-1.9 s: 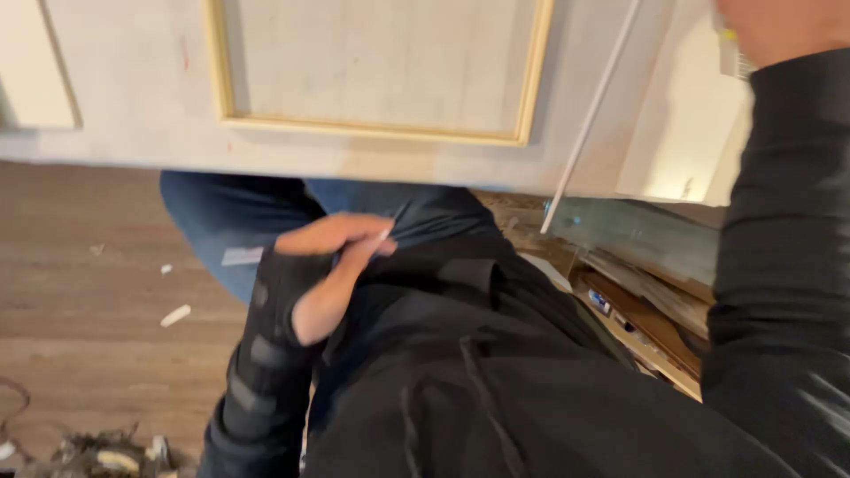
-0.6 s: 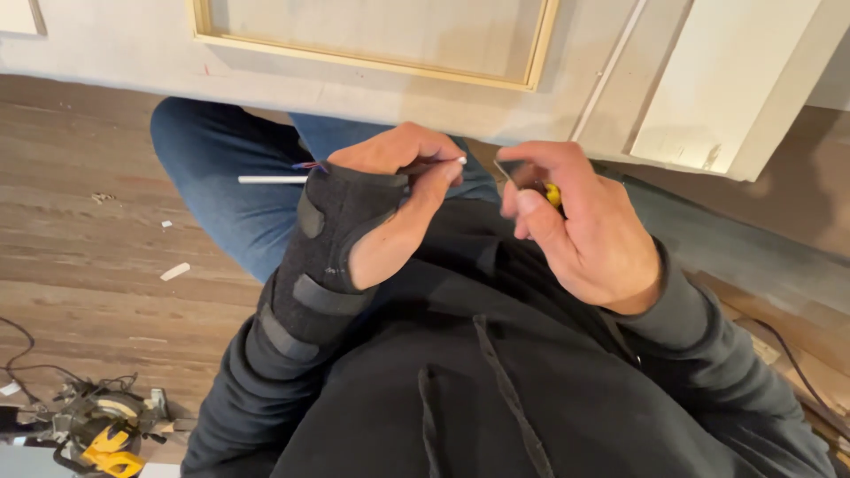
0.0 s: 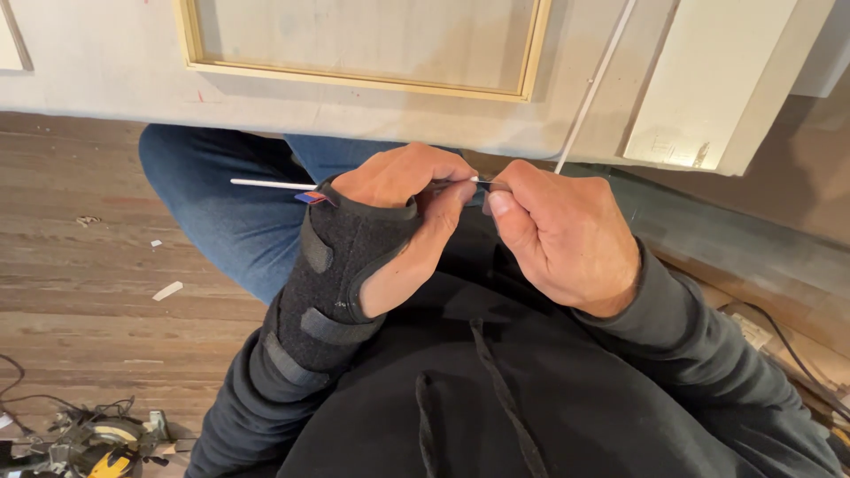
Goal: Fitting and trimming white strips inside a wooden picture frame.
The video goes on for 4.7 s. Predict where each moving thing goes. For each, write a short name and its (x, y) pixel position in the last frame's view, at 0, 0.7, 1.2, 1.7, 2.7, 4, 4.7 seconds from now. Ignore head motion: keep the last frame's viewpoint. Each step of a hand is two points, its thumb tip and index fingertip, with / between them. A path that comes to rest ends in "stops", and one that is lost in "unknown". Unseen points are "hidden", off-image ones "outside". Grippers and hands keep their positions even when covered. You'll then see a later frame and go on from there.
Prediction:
thin white strip: (308, 187) (321, 172) (324, 175) (331, 173) (322, 165) (314, 199) (315, 195)
yellow and black utility knife: (493, 186) (503, 188) (513, 191) (515, 189) (519, 197) (552, 229) (557, 224)
left hand: (464, 189)/(458, 176) (470, 180)/(475, 173) (478, 184)/(482, 166) (484, 182)/(487, 170) (485, 194)/(492, 168) (491, 186)/(508, 149) (487, 179)/(505, 147)
right hand: (494, 197)/(504, 203) (500, 198)/(519, 206) (509, 197)/(527, 210) (512, 192)/(530, 204) (519, 201)/(536, 210) (534, 150)/(517, 166) (537, 151)/(519, 164)

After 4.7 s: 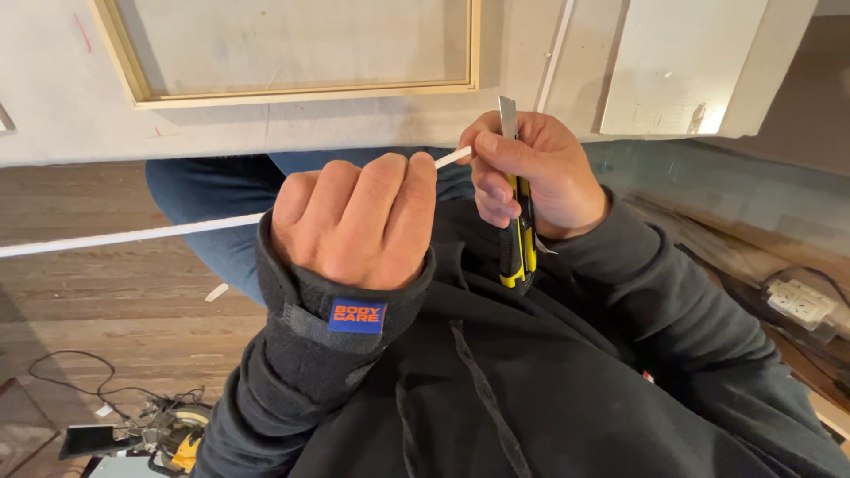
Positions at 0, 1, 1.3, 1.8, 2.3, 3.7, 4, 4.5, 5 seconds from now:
thin white strip: (239, 220) (255, 195) (257, 196) (262, 195) (263, 197) (266, 188) (264, 187) (224, 188) (239, 254)
yellow and black utility knife: (518, 212) (456, 182) (455, 184) (456, 187) (458, 191) (457, 198) (458, 203) (514, 180) (512, 168)
left hand: (408, 183)/(418, 148) (419, 186)/(426, 175) (422, 186)/(424, 177) (425, 194)/(424, 183) (426, 192)/(423, 185) (423, 192)/(433, 173) (426, 197)/(427, 160) (419, 181)/(425, 137) (405, 194)/(429, 152)
right hand: (486, 137)/(469, 153) (458, 188)/(465, 193) (455, 188)/(465, 195) (456, 190)/(471, 198) (458, 192)/(475, 203) (459, 201)/(478, 210) (462, 205)/(478, 209) (454, 183)/(469, 183) (456, 164)/(465, 162)

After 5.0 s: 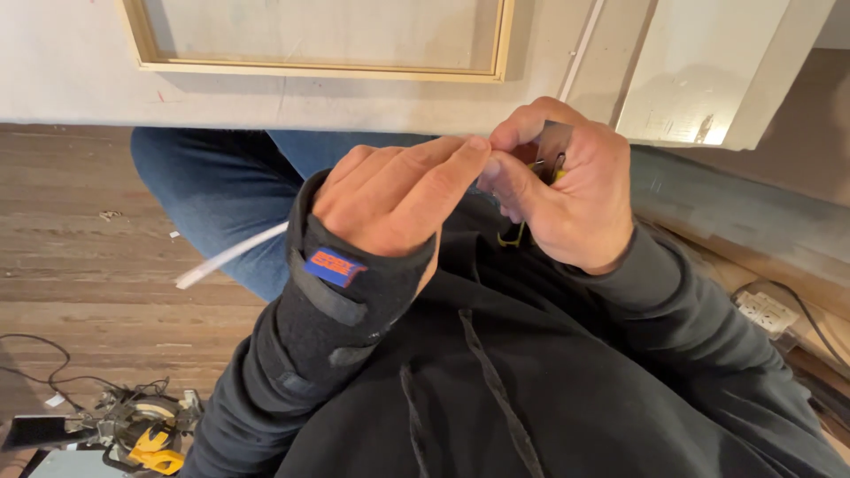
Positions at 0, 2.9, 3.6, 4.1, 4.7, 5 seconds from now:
thin white strip: (272, 232) (252, 148) (258, 137) (287, 152) (252, 138) (403, 144)
yellow and black utility knife: (545, 166) (805, 145) (606, 241) (587, 194) (597, 153) (639, 139)
left hand: (443, 183)/(477, 142) (264, 118)/(258, 119) (488, 154)/(484, 136) (470, 181)/(482, 168) (438, 161)/(429, 148) (288, 156)/(282, 149)
right hand: (490, 158)/(497, 158) (824, 23)/(831, 36) (609, 199)/(599, 208) (532, 202)/(523, 188) (552, 160)/(548, 161) (593, 144)/(591, 150)

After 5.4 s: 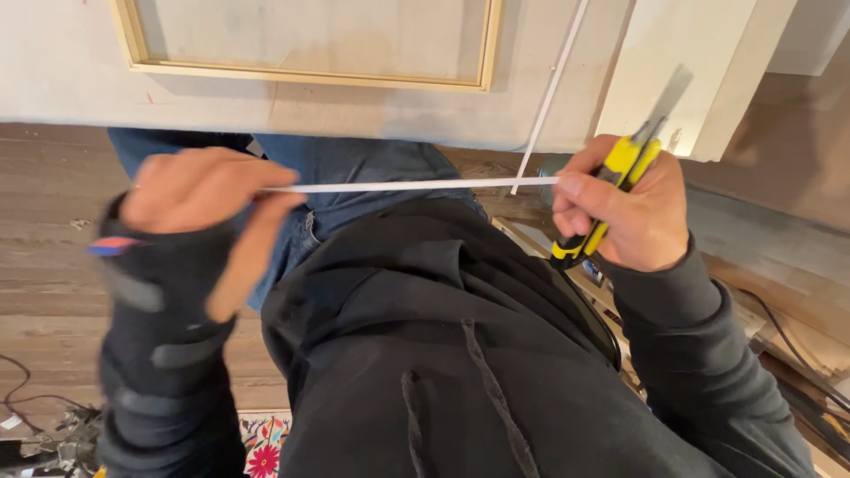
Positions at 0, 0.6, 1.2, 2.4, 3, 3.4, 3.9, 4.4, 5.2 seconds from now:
thin white strip: (392, 186) (227, 230) (241, 194) (238, 183) (390, 170) (412, 147) (420, 136) (452, 127) (651, 129)
yellow and black utility knife: (616, 177) (526, 192) (476, 245) (479, 254) (541, 193) (480, 166) (480, 158) (502, 154) (619, 175)
left hand: (289, 188)/(284, 175) (433, 196)/(440, 179) (427, 246)/(420, 236) (436, 261)/(427, 244) (383, 180)/(387, 175) (392, 161)/(407, 152) (398, 156)/(399, 152) (427, 138)/(433, 138) (622, 134)/(626, 136)
right hand: (571, 180)/(570, 183) (520, 183)/(506, 159) (450, 233)/(464, 234) (459, 231)/(471, 238) (509, 201)/(507, 164) (468, 187)/(460, 128) (469, 186)/(470, 127) (491, 178)/(498, 129) (612, 199)/(652, 159)

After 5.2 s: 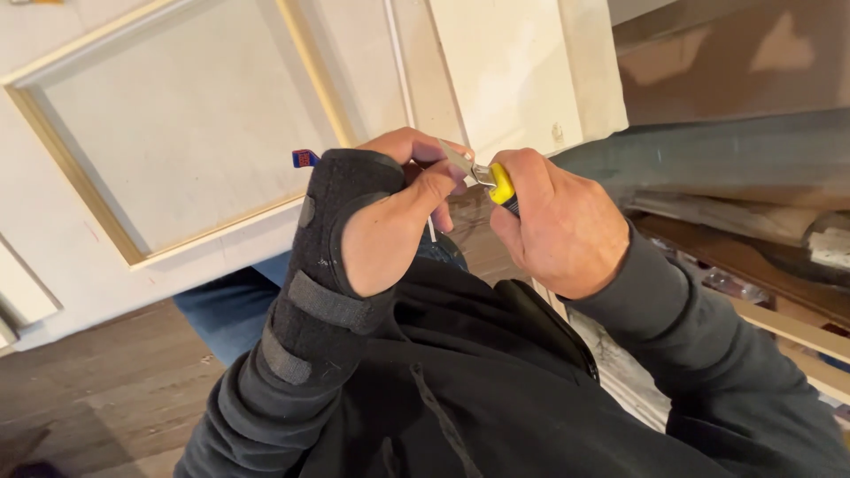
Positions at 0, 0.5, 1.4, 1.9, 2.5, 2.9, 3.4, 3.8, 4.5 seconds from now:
thin white strip: (467, 155) (520, 139) (534, 139) (512, 140) (349, 148) (211, 216) (217, 202) (225, 219) (254, 214)
yellow and black utility knife: (502, 186) (537, 176) (538, 180) (600, 106) (528, 95) stops
left hand: (441, 171)/(454, 168) (496, 152)/(508, 148) (507, 149)/(512, 149) (499, 145)/(504, 142) (227, 109)/(228, 65) (10, 246)/(27, 235) (79, 276)/(65, 268) (146, 264)/(129, 255) (124, 274)/(123, 263)
right hand: (496, 213)/(504, 170) (532, 199)/(547, 155) (529, 200)/(550, 154) (579, 121)/(592, 77) (451, 189)/(441, 140) (383, 190)/(381, 176) (329, 170)/(335, 169) (330, 179)/(331, 169) (362, 200)/(343, 158)

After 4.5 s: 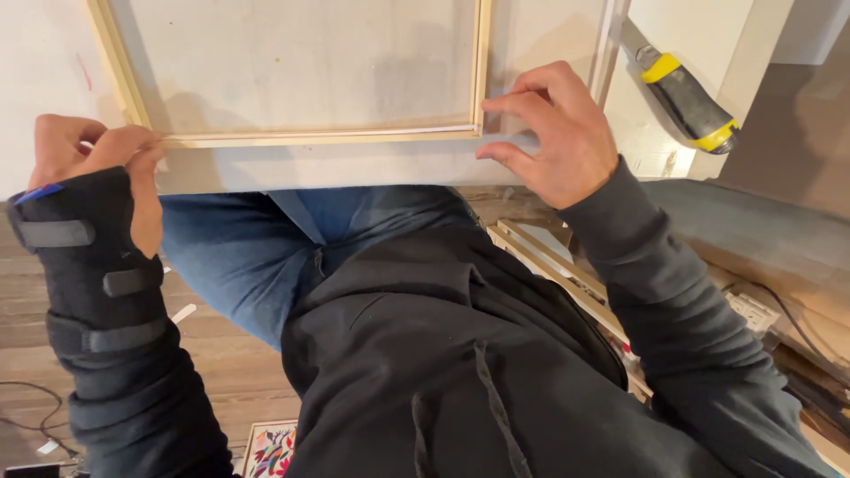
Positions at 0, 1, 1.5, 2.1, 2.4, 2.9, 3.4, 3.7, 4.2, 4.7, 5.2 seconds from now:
thin white strip: (319, 133) (316, 134) (339, 184) (427, 128) (418, 147) (402, 178) (404, 178) (404, 177) (396, 177) (411, 175) (418, 181)
yellow and black utility knife: (681, 96) (681, 96) (681, 96) (693, 127) (607, 197) (572, 201) stops
left hand: (144, 164)/(147, 150) (138, 163)/(145, 150) (497, 146)/(536, 124) (585, 132)/(560, 119) (556, 135)/(552, 122) (530, 148)/(570, 134) (532, 146)/(570, 135) (531, 143)/(567, 135) (527, 145)/(564, 135) (535, 146)/(572, 134) (536, 147)/(575, 135)
right hand: (481, 159)/(489, 107) (478, 141)/(480, 128) (552, 133)/(564, 123) (686, 144)/(719, 127) (614, 210)/(631, 189) (578, 213)/(599, 189) stops

